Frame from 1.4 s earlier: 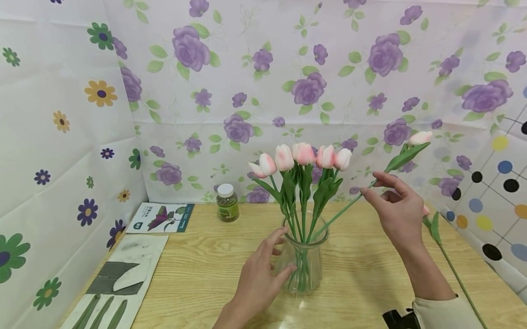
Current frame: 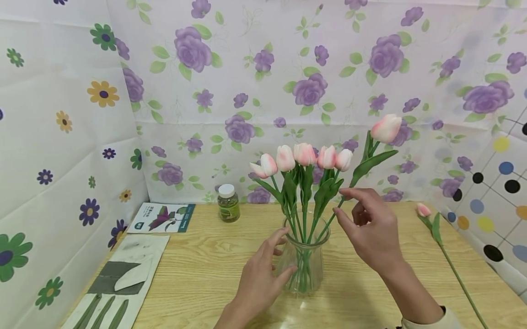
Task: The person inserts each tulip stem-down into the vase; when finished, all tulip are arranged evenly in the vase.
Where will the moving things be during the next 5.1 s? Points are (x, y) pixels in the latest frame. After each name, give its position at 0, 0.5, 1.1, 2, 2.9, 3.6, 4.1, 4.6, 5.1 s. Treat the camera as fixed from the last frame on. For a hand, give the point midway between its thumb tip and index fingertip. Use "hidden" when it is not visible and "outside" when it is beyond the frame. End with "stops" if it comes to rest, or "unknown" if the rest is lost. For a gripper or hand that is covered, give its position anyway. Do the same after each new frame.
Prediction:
white and pink tulip: (350, 187) (334, 196) (319, 205) (315, 213) stops
right hand: (333, 201) (320, 211) (308, 221) (324, 219) (366, 209) (391, 215) (410, 228) (431, 237) (435, 248)

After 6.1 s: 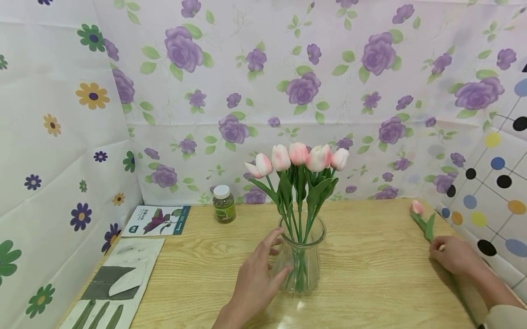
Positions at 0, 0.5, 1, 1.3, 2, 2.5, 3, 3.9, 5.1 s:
pink tulip: (434, 251) (427, 251) (423, 254) (419, 252) (405, 238) (398, 230) (394, 222) (384, 210) (368, 187)
right hand: (424, 248) (413, 248) (408, 250) (405, 245) (392, 230) (386, 221) (383, 213) (376, 203) (359, 185)

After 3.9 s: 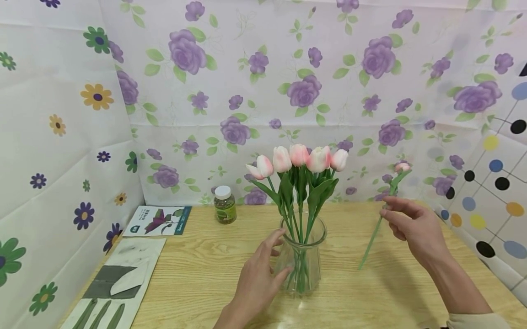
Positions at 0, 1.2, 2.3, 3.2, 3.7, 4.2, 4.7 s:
pink tulip: (384, 210) (369, 188) (344, 187) (303, 200) (298, 205) (299, 210) (299, 212)
right hand: (376, 204) (359, 186) (321, 206) (292, 227) stops

